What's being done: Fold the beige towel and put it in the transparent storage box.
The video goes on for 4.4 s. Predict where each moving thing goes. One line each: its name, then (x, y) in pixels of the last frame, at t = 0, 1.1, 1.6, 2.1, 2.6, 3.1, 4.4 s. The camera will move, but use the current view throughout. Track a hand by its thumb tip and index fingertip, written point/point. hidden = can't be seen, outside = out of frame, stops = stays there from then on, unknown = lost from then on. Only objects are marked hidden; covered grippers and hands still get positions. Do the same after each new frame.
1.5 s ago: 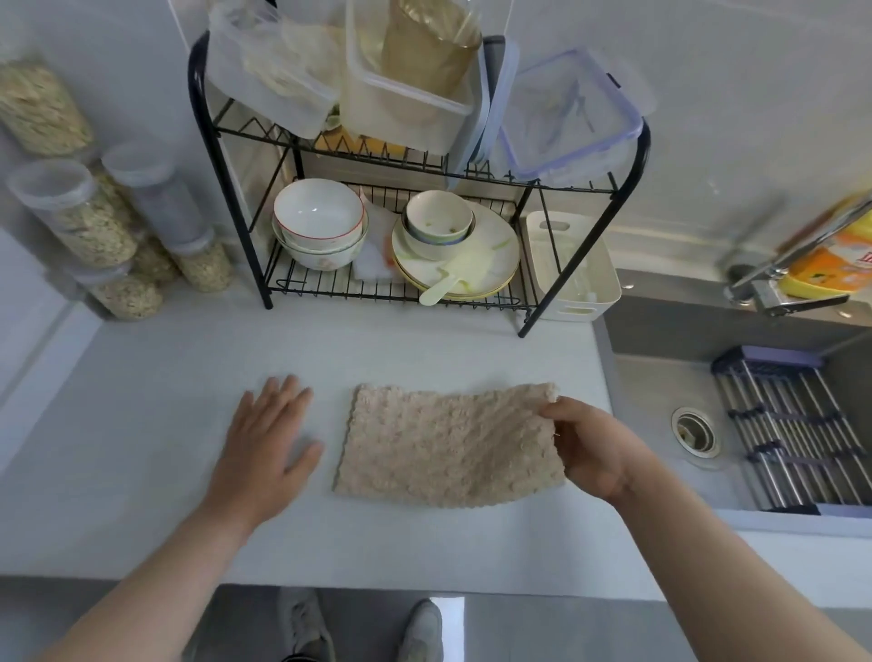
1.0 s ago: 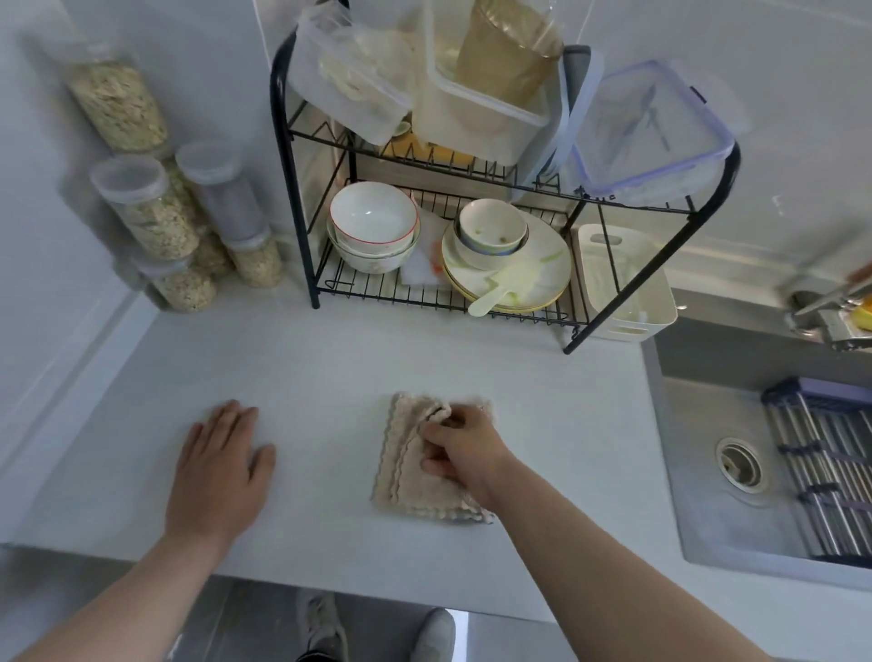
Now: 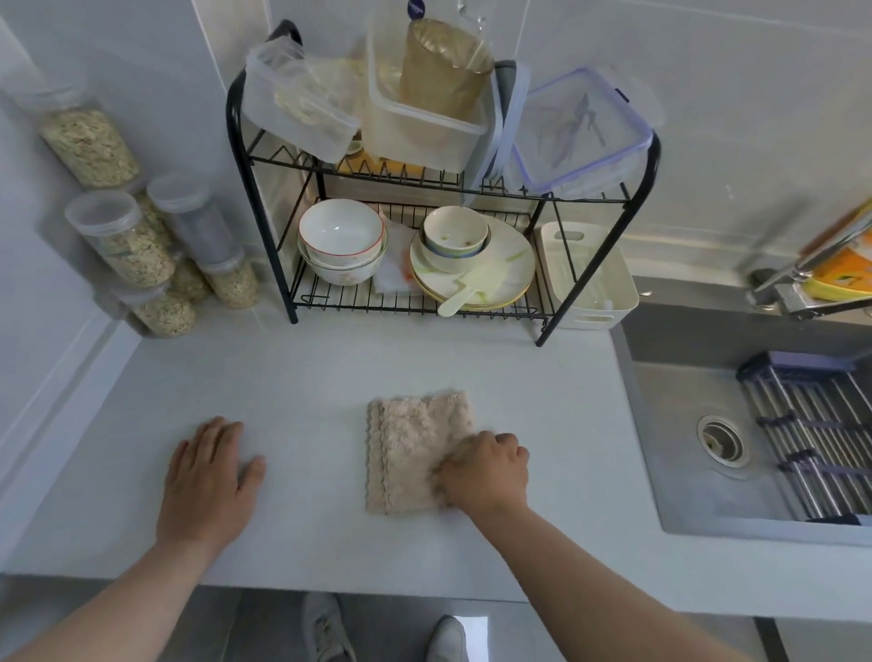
beige towel: (418, 452) (455, 431) (449, 372) (646, 334) hidden hidden hidden
left hand: (256, 461)/(234, 434) (398, 437)/(420, 414) (413, 379)/(406, 341) (563, 315)/(595, 242) outside unknown
right hand: (461, 462)/(474, 454) (502, 442)/(480, 413) (495, 394)/(500, 356) (702, 413)/(760, 358) unknown

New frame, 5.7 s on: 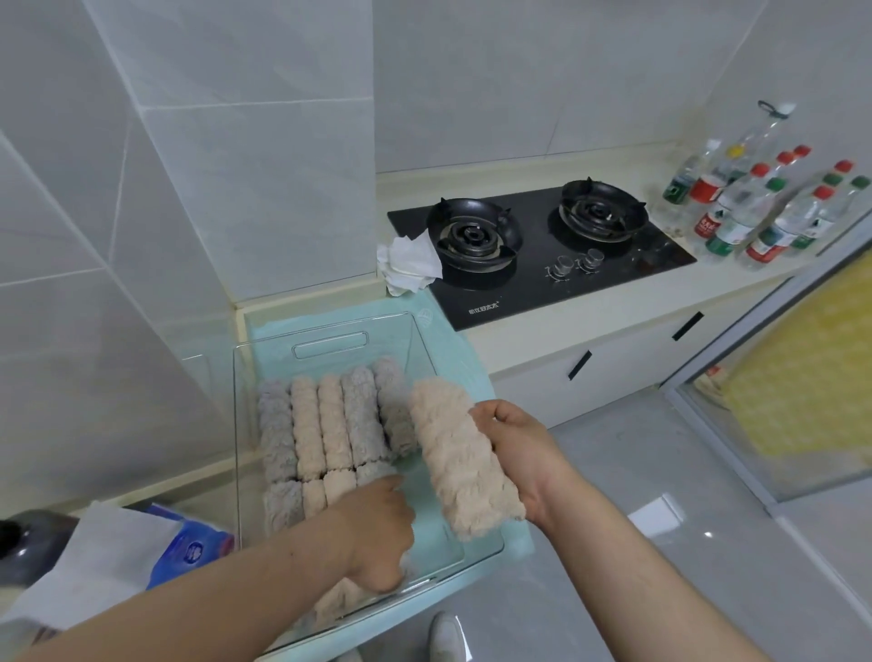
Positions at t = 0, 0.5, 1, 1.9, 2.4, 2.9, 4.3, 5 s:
beige towel: (461, 457) (397, 510) (399, 527) (414, 518) (424, 511) (436, 525) (442, 507) (442, 507)
left hand: (388, 552)/(379, 541) (378, 559)/(374, 549) (370, 566)/(365, 554) (374, 566)/(391, 543) (392, 558)/(404, 534) (335, 567)/(344, 555) (423, 556)/(431, 506) (411, 534)/(411, 507)
right hand: (468, 419)/(467, 423) (411, 483)/(405, 481) (407, 492)/(411, 490) (425, 434)/(395, 482) (408, 436)/(388, 474) (408, 470)/(405, 478) (404, 377)/(352, 404) (376, 371)/(336, 385)

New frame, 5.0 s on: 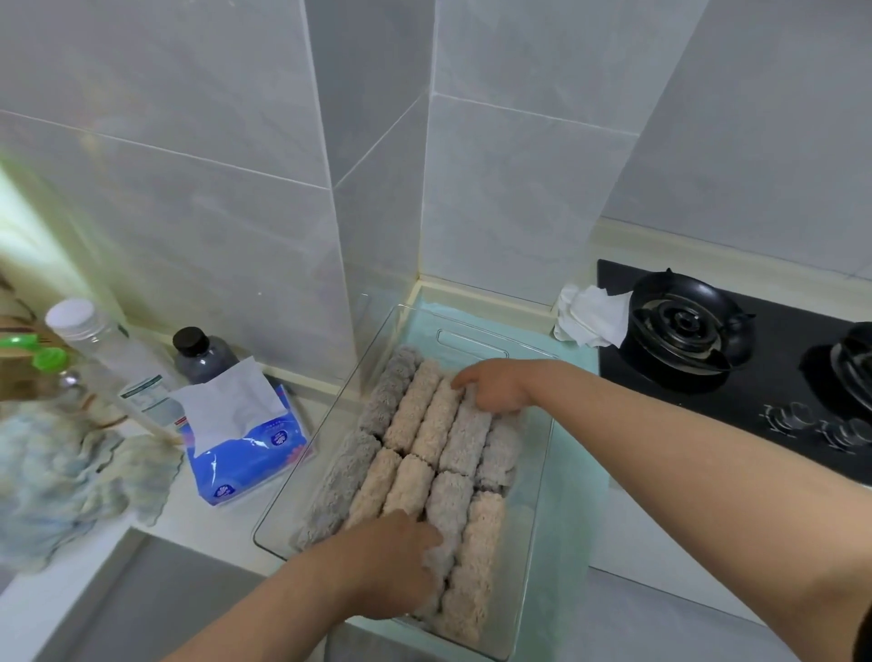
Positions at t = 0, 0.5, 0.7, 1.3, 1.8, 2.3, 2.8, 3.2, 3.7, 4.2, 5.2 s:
left hand: (427, 563)/(445, 539) (417, 549)/(422, 530) (433, 566)/(430, 544) (406, 554)/(401, 510) (397, 574)/(400, 574) (398, 570)/(391, 571) (390, 540)/(377, 518) (381, 515)/(368, 468) (391, 528)/(378, 480) (422, 545)/(419, 551) (452, 567)/(449, 561)
right hand: (492, 393)/(452, 384) (463, 404)/(423, 406) (462, 425)/(425, 438) (441, 422)/(393, 429) (479, 403)/(460, 421) (482, 416)/(455, 432) (431, 408)/(411, 413) (401, 393)/(377, 395) (409, 421)/(388, 444) (465, 395)/(431, 399) (486, 415)/(464, 418)

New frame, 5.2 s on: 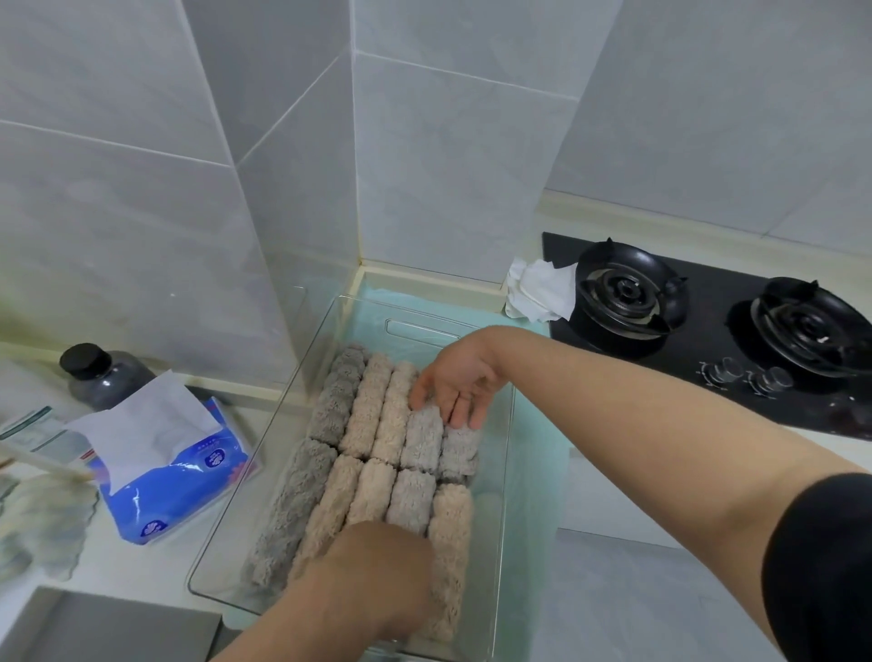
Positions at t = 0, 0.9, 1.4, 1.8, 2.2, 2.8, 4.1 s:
left hand: (421, 572)/(418, 564) (443, 596)/(452, 593) (447, 599)/(456, 594) (270, 463)/(292, 447) (313, 568)/(331, 545) (306, 575)/(322, 574) (341, 557)/(357, 513)
right hand: (445, 404)/(422, 410) (465, 430)/(455, 445) (455, 423)/(456, 431) (485, 395)/(472, 377) (412, 577)/(420, 564) (392, 579)/(379, 557) (407, 486)/(408, 464)

